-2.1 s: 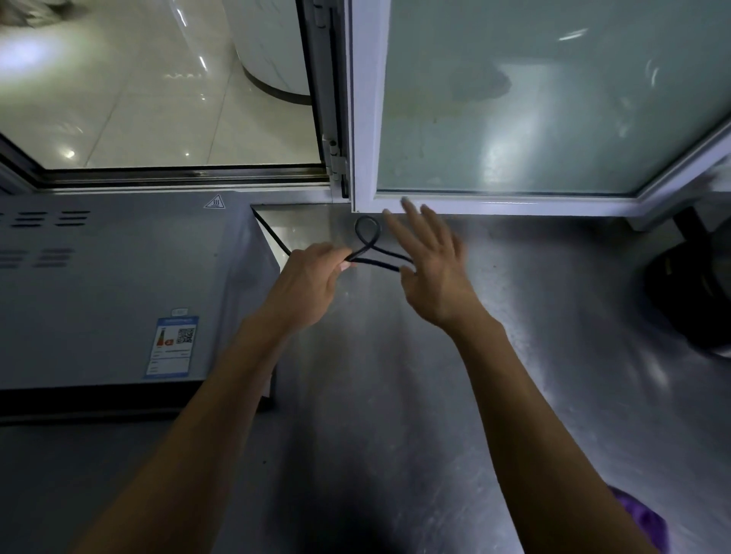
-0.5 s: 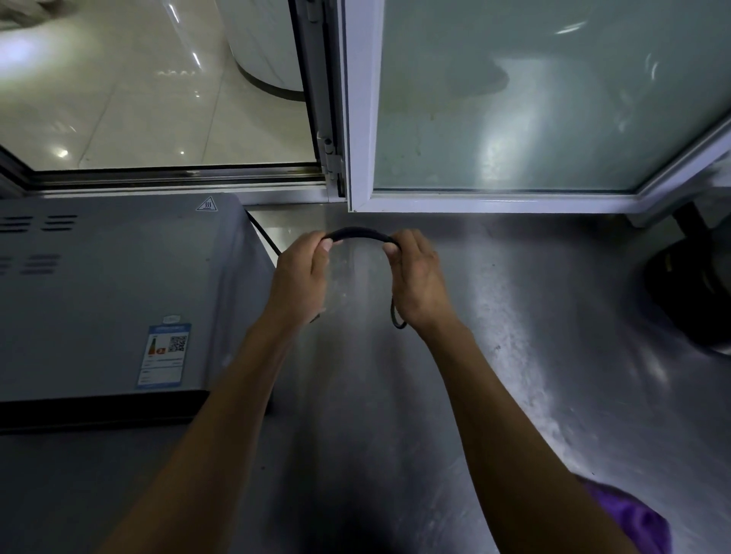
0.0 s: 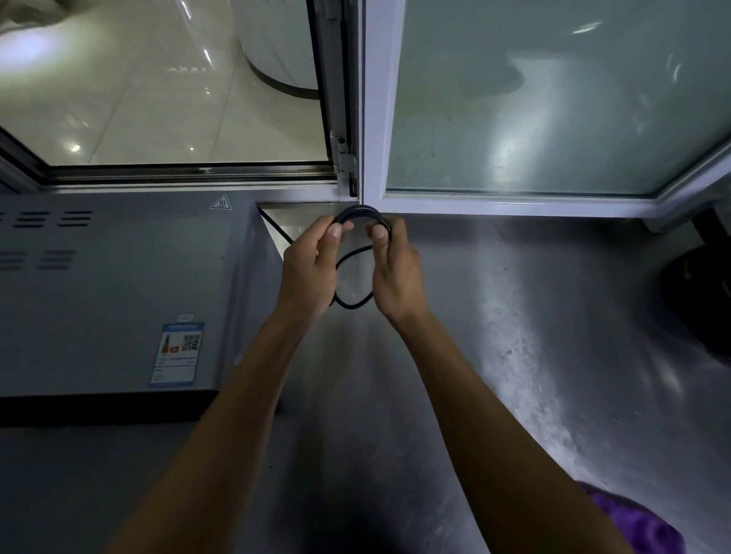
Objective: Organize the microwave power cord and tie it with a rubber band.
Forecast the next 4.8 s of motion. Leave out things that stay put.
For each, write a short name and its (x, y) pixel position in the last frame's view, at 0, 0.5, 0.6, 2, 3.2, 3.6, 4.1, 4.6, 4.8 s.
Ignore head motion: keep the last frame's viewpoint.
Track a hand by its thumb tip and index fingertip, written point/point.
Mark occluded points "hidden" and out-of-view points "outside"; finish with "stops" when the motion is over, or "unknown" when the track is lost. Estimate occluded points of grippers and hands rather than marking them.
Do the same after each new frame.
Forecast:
black power cord: (360, 228) (347, 229) (347, 229) (367, 224) (363, 223) (352, 213) (339, 191) (325, 182) (319, 164)
left hand: (334, 225)/(349, 224) (332, 219)/(353, 205) (333, 220)/(353, 205) (369, 283)/(345, 219) (345, 239)/(349, 233) (335, 235)/(339, 246) (327, 218)/(337, 223) (310, 212)/(326, 216) (306, 193)/(327, 199)
right hand: (379, 225)/(372, 233) (345, 247)/(351, 233) (329, 257)/(351, 231) (359, 240)/(362, 218) (364, 200)/(381, 179) (338, 190)/(360, 164) (324, 178)/(358, 130) (323, 164)/(344, 112) (321, 146)/(338, 89)

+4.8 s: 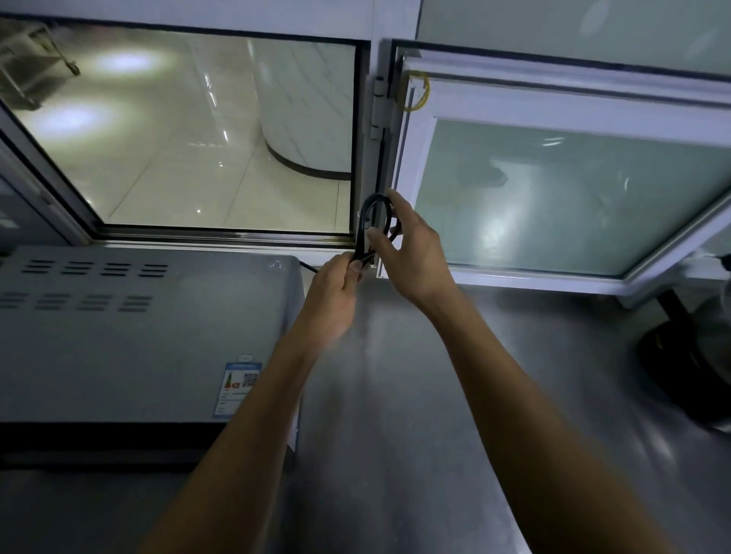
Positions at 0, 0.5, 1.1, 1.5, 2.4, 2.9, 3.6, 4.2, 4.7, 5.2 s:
black power cord: (368, 240) (359, 188) (364, 176) (363, 179) (367, 217) (377, 242) (382, 245) stops
yellow rubber band: (416, 91) (416, 91) (419, 82) (417, 80) (411, 183) (423, 245) (420, 253) (429, 258) (436, 251) (428, 261)
left hand: (353, 261)/(369, 266) (344, 204)/(359, 218) (348, 193)/(364, 210) (349, 197)/(366, 211) (352, 240)/(368, 249) (360, 263)/(374, 272) (364, 266)/(380, 271) stops
right hand: (375, 228)/(388, 190) (399, 131)/(415, 116) (419, 77)/(428, 95) (421, 79)/(421, 92) (428, 175)/(425, 177) (436, 237)/(432, 242) (441, 248)/(432, 256) (438, 260)/(429, 244) (435, 261)/(433, 249) (431, 254)/(429, 258)

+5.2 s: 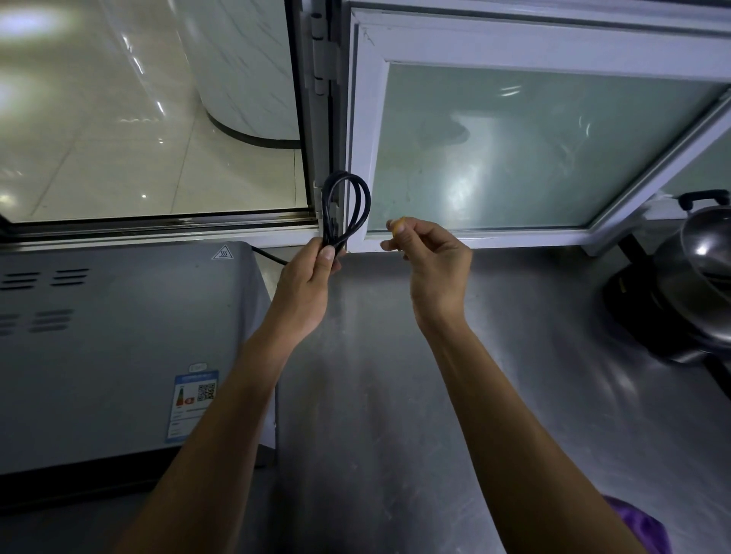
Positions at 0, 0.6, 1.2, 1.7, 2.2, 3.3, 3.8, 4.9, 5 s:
black power cord: (340, 223) (347, 231) (355, 240) (351, 238) (346, 226) (342, 230) (341, 232) (346, 237) (348, 240)
yellow rubber band: (395, 233) (385, 207) (357, 229) (353, 227) (346, 239) (353, 263) (355, 266) (359, 255) (364, 254)
left hand: (324, 248)/(342, 254) (327, 255)/(342, 262) (337, 263)/(343, 260) (333, 256)/(334, 259) (329, 249)/(335, 255) (325, 251)/(342, 251) (331, 250)/(349, 251) (337, 258)/(345, 269) (338, 260)/(346, 272)
right hand: (397, 225)/(395, 229) (371, 217)/(390, 188) (349, 245)/(362, 206) (347, 231)/(367, 218) (329, 246)/(342, 237) (368, 281)/(360, 296) (371, 277)/(362, 295) (379, 247)/(383, 240) (380, 243)/(384, 237)

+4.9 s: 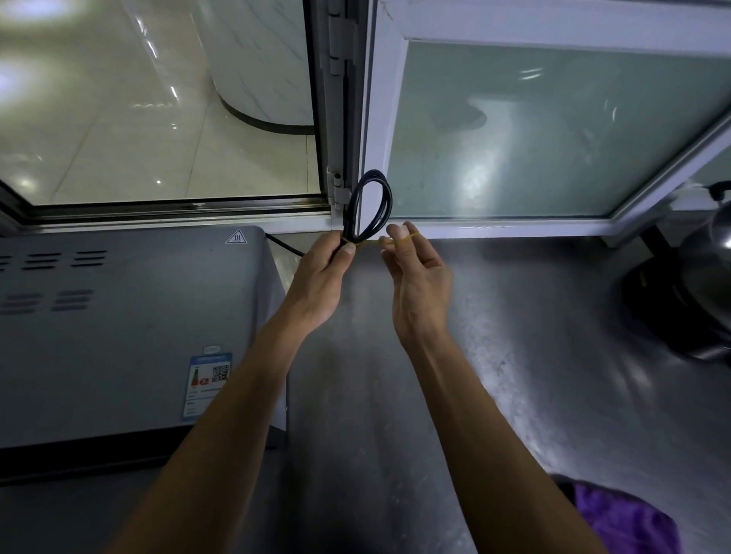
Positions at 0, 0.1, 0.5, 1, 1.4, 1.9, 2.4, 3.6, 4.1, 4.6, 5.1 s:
black power cord: (360, 223) (362, 226) (367, 230) (373, 256) (376, 263) (372, 256) (367, 248) (371, 281) (342, 283) (324, 287) (308, 296)
yellow rubber band: (372, 241) (378, 241) (379, 242) (380, 248) (372, 263) (363, 261) (360, 253) hidden (345, 282) (328, 286) (313, 297)
left hand: (350, 244)/(358, 255) (352, 247)/(360, 258) (355, 252)/(362, 256) (358, 265)/(355, 271) (358, 274)/(354, 279) (361, 266)/(361, 271) (360, 263)/(366, 252) (354, 287)/(359, 276) (338, 296)/(337, 283) (327, 298)/(323, 285) (317, 304)/(306, 294)
right hand: (393, 233)/(398, 226) (394, 229)/(398, 224) (400, 206)/(385, 234) (385, 205)/(381, 229) (371, 239)/(387, 252) (373, 224)/(393, 225) (373, 210)/(393, 204) (386, 297)/(389, 274) (369, 312)/(373, 305) (349, 325)/(352, 312) (339, 325)/(337, 321)

